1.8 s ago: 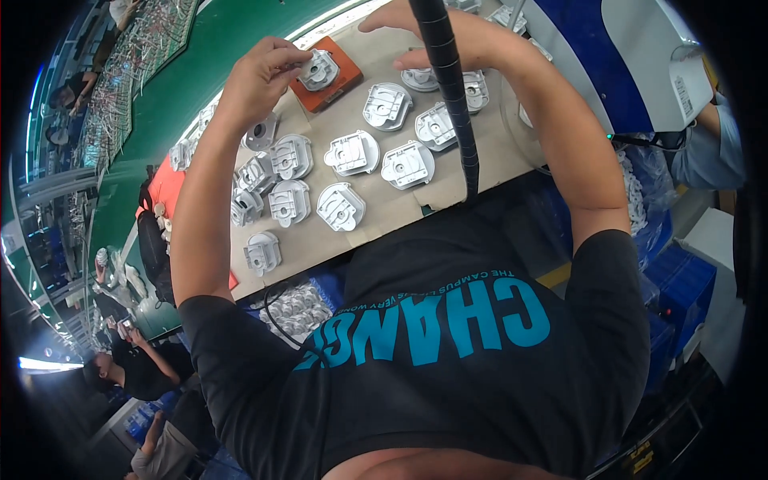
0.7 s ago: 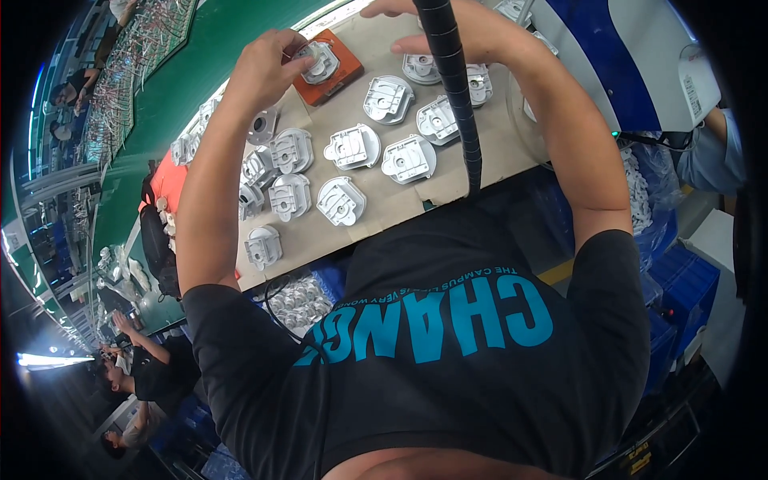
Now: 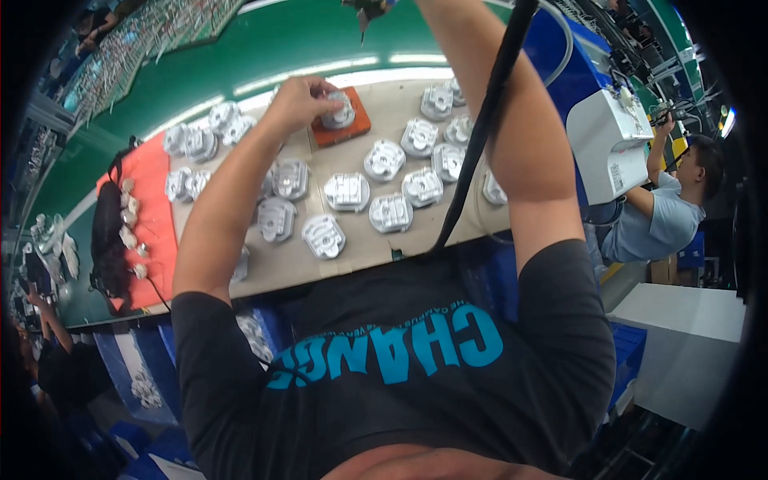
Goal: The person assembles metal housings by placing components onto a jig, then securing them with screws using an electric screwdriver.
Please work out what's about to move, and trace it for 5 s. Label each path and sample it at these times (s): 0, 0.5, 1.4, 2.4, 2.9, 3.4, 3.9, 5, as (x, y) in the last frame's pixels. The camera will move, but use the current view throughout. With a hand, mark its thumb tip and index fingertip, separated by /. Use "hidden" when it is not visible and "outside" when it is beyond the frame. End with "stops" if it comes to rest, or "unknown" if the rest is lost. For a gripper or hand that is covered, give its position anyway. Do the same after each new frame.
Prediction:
electric screwdriver: (370, 10) (364, 34) (355, 77) (340, 80) (337, 86) (338, 78) hidden (446, 27)
left hand: (339, 105)/(334, 94) (336, 89)/(334, 93) (330, 94)/(329, 95) (304, 81)/(302, 92) (304, 77)/(301, 90) (305, 88)/(300, 96) (332, 106)/(334, 89) (334, 107)/(332, 95)

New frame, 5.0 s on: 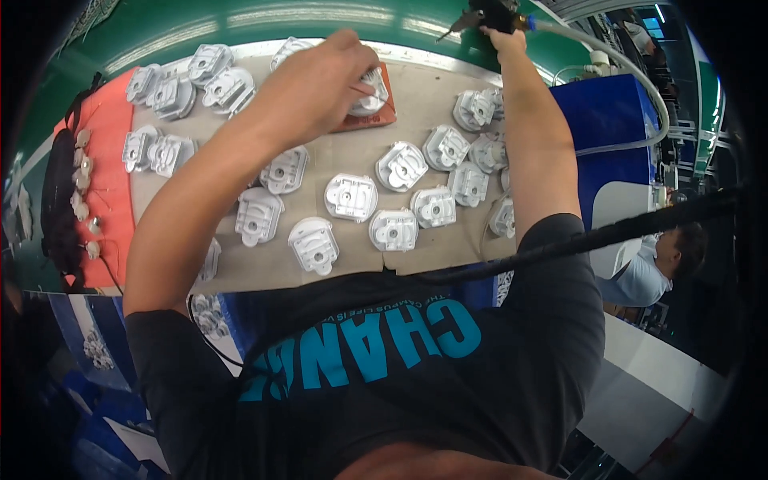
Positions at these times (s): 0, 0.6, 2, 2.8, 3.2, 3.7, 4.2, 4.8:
white metal housing: (367, 94) (85, 258) hidden hidden hidden hidden hidden hidden
electric screwdriver: (492, 17) hidden hidden hidden outside outside hidden hidden
small round motor: (95, 224) (95, 224) (95, 224) (95, 224) (102, 232) (81, 189) (43, 176) (354, 73)
left hand: (360, 84)/(362, 67) (73, 294)/(62, 275) (168, 340)/(170, 349) (144, 338)/(140, 348) (101, 222)/(93, 214) (92, 206)/(87, 197) (41, 181)/(45, 142) (336, 79)/(350, 56)
right hand: (477, 24)/(501, 33) (379, 92)/(379, 40) (459, 89)/(442, 43) (461, 106)/(469, 75) (452, 98)/(459, 80) (452, 116)/(456, 97) (453, 118)/(457, 97) (470, 129)/(480, 109)

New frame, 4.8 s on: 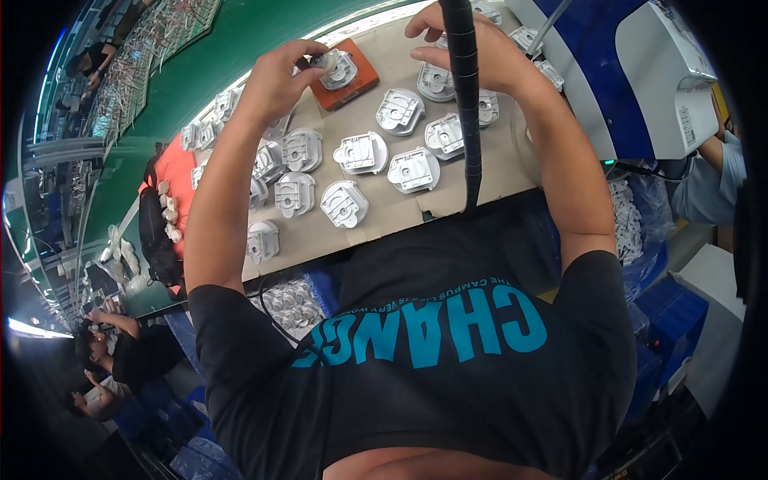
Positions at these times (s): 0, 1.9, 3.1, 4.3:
electric screwdriver: hidden hidden (347, 34) (326, 41)
small round motor: (323, 60) (363, 50) (368, 48) (372, 44)
left hand: (318, 70)/(321, 49) (340, 63)/(336, 47) (342, 72)/(336, 47) (340, 77)/(327, 57)

